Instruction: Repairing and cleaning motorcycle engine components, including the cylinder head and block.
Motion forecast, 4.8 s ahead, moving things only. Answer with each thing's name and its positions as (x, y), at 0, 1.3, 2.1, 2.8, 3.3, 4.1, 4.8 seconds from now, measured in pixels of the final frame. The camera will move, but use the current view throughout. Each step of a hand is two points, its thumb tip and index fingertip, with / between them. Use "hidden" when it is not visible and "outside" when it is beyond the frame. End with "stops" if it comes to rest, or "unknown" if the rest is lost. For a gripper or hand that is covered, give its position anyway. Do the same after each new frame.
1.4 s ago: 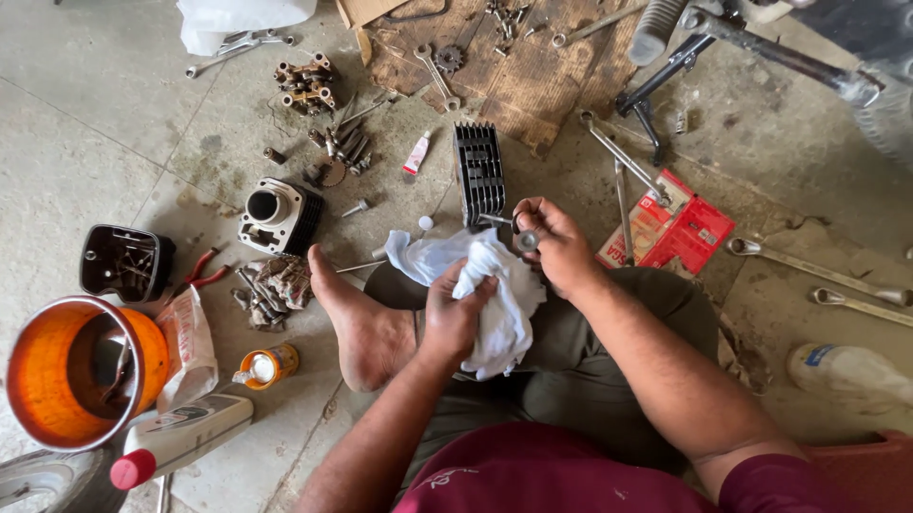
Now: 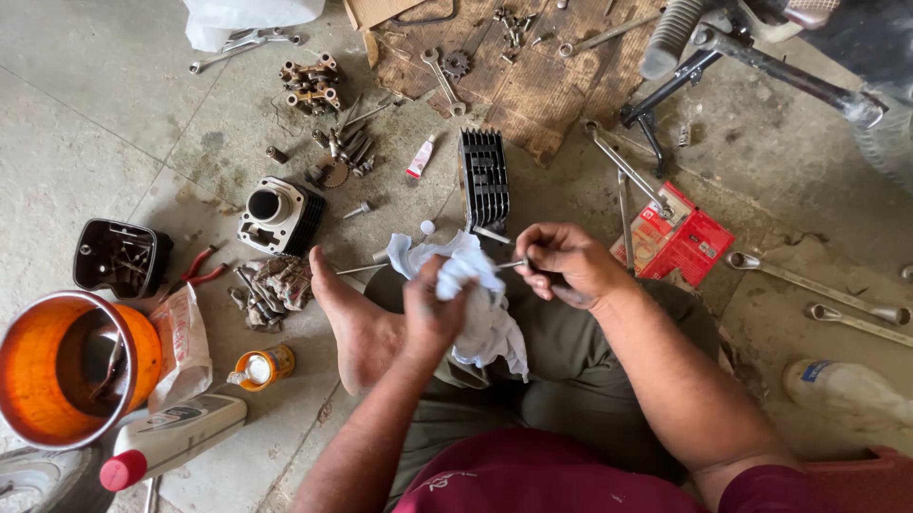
white cloth: (471, 299) (473, 295) (477, 300) (468, 287) (476, 295) (480, 296) (416, 366)
steel engine valve: (508, 265) (459, 242) (496, 266) (500, 267) (502, 258) (502, 245) (564, 205)
steel engine valve: (494, 235) (540, 214) (506, 218) (501, 223) (509, 208) (518, 208) (590, 160)
left hand: (473, 277)/(460, 263) (458, 269)/(458, 251) (487, 272)/(483, 261) (506, 279)/(484, 276) (489, 264)/(490, 263) (499, 277)/(501, 262) (415, 427)/(429, 429)
right hand: (537, 248)/(526, 253) (578, 228)/(564, 224) (508, 273)/(491, 258) (503, 259)/(503, 261) (503, 272)/(490, 254) (503, 252)/(507, 243) (582, 186)/(581, 184)

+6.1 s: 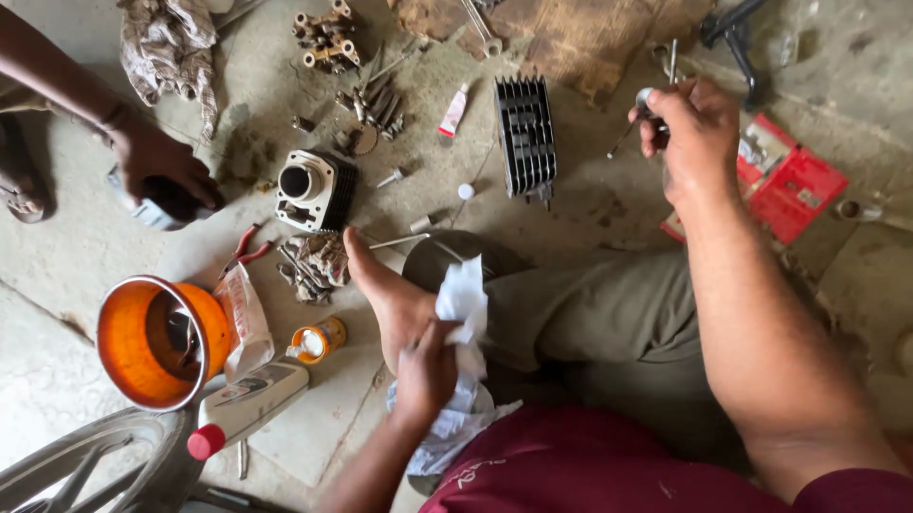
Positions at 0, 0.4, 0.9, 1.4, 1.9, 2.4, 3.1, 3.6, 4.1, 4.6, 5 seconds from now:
white cloth: (456, 363) (470, 382) (528, 384) stops
steel engine valve: (632, 125) (637, 112) (624, 131) (669, 113) (680, 175) (657, 190) (638, 134) stops
steel engine valve: (672, 66) (678, 64) (689, 59) (689, 73) hidden hidden hidden hidden hidden (667, 124) (667, 124)
left hand: (450, 346)/(458, 327) (494, 417)/(496, 386) (551, 322)/(532, 307) (548, 165)/(496, 136) (527, 138)/(479, 120) (461, 122)/(455, 116) (454, 112)/(456, 112) stops
right hand: (659, 94)/(665, 101) (652, 99)/(662, 108) (658, 97)/(669, 107) (680, 101)/(681, 105) (649, 126)/(641, 111) (639, 176)/(653, 156) (642, 162)/(644, 150) (678, 106)/(681, 106) (690, 111)/(688, 106) (682, 129)/(680, 120) (697, 112)/(705, 105)

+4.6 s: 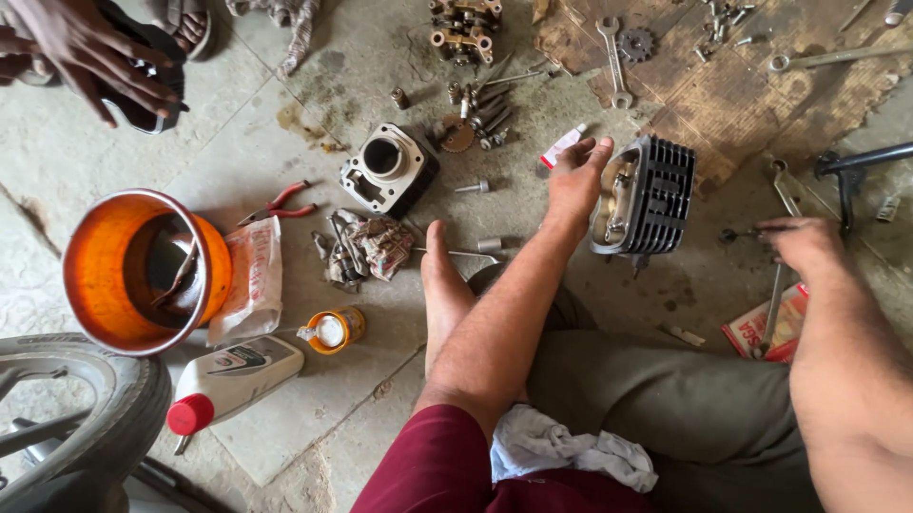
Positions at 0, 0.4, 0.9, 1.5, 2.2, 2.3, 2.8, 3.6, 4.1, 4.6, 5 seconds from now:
red SGA parts packet: (770, 325) (770, 325) (770, 325) (770, 325) (797, 313) (800, 314) outside (828, 223) (742, 157) (726, 191) (728, 196)
left hand: (605, 141)/(591, 142) (599, 140)/(586, 139) (617, 144)/(603, 142) (593, 128)/(585, 128) (605, 117)/(593, 122) (609, 117)/(594, 121) (608, 109)/(599, 107) (717, 218)/(719, 181) (647, 128)/(645, 84) (638, 137)/(658, 115) (653, 155)/(674, 145)
right hand: (761, 235)/(760, 226) (791, 228)/(795, 223) unknown

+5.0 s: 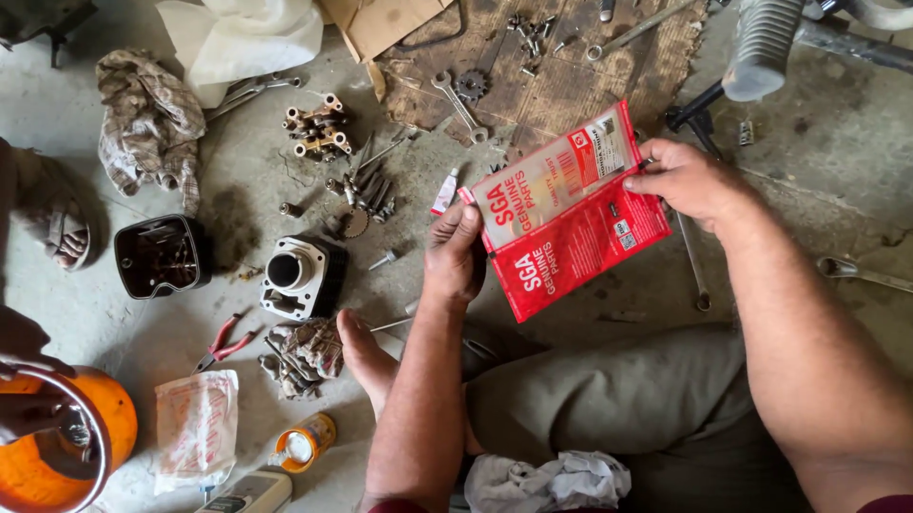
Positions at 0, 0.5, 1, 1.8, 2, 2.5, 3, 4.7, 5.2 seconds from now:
red SGA parts packet: (564, 209) (570, 283) (542, 283) (548, 268) (552, 281) (536, 281) (537, 270) (584, 145) (455, 166)
left hand: (471, 211)/(490, 192) (539, 234)/(538, 248) (532, 228)/(538, 243) (551, 250)/(548, 250) (543, 244)/(540, 245) (540, 240)/(538, 246) (539, 238)/(533, 243) (493, 272)/(529, 216) (422, 212)/(434, 180)
right hand: (629, 184)/(624, 170) (589, 219)/(576, 200) (559, 245)/(548, 231) (574, 247)/(568, 239) (571, 249)/(564, 236) (559, 256)/(562, 248) (564, 285)/(560, 252) (682, 119)/(656, 138) (548, 238)/(533, 222)

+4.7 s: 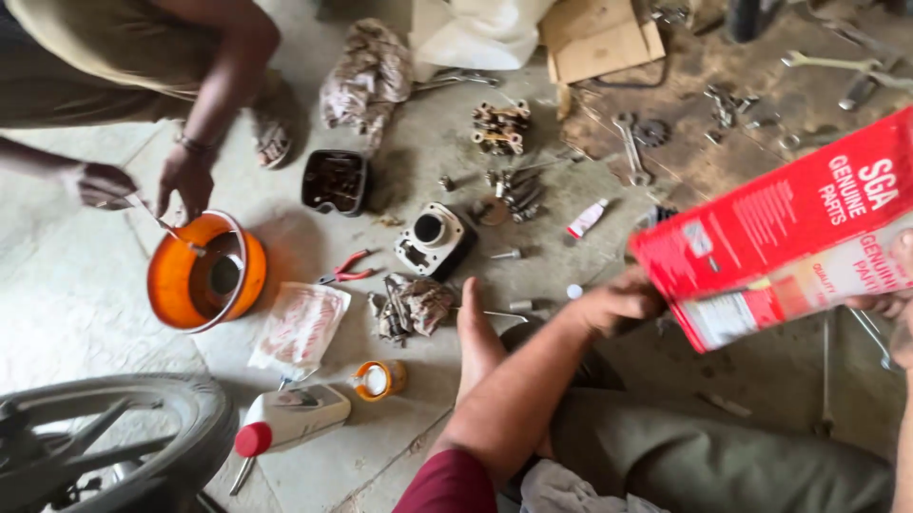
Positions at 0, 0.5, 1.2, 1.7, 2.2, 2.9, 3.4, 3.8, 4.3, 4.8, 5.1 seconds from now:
red SGA parts packet: (785, 235) (642, 207) (667, 200) (631, 203) (610, 230) (635, 201) (651, 197) (658, 196) (660, 192) (683, 182) (650, 212)
left hand: (643, 312)/(695, 280) (592, 235)/(609, 214) (610, 245)/(626, 216) (586, 275)/(609, 230) (573, 285)/(610, 229) (561, 236)/(609, 219) (556, 255)/(581, 207) (573, 218)/(590, 197) (568, 220)/(592, 199) (570, 264)/(593, 210) (579, 231)/(610, 205)
right hand: (903, 254)/(860, 264) (711, 305)/(698, 287) (713, 295)/(717, 265) (696, 304)/(692, 287) (694, 309)/(687, 288) (685, 300)/(681, 285) (685, 301)/(690, 264) (698, 291)/(696, 260) (689, 290)/(679, 275) (719, 289)/(713, 263) (674, 311)/(674, 271)

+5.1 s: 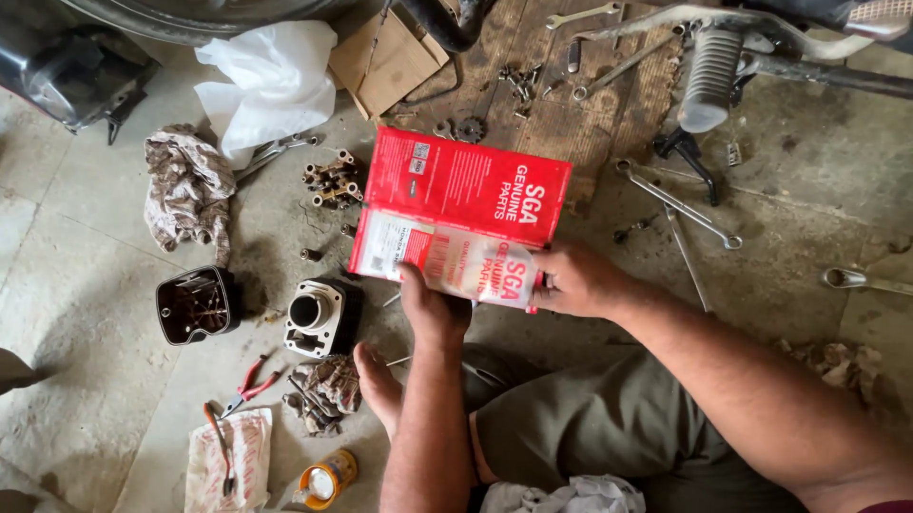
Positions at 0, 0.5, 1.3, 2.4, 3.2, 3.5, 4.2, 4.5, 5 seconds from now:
red SGA parts packet: (461, 218) (517, 188) (463, 232) (480, 246) (452, 268) (459, 263) (453, 294) (437, 305) (453, 320)
left hand: (404, 269)/(429, 225) (456, 250)/(387, 236) (486, 262)/(469, 235) (492, 269)/(486, 241) (485, 281)/(488, 264) (489, 280)/(492, 259) (481, 280)/(478, 265) (482, 294)/(471, 276) (498, 301)/(493, 284)
right hand: (525, 292)/(508, 258) (527, 276)/(518, 237) (511, 272)/(507, 232) (503, 269)/(510, 260) (501, 265)/(509, 256) (499, 264)/(510, 258) (504, 277)/(506, 271) (499, 287)/(501, 277) (504, 291)/(499, 283)

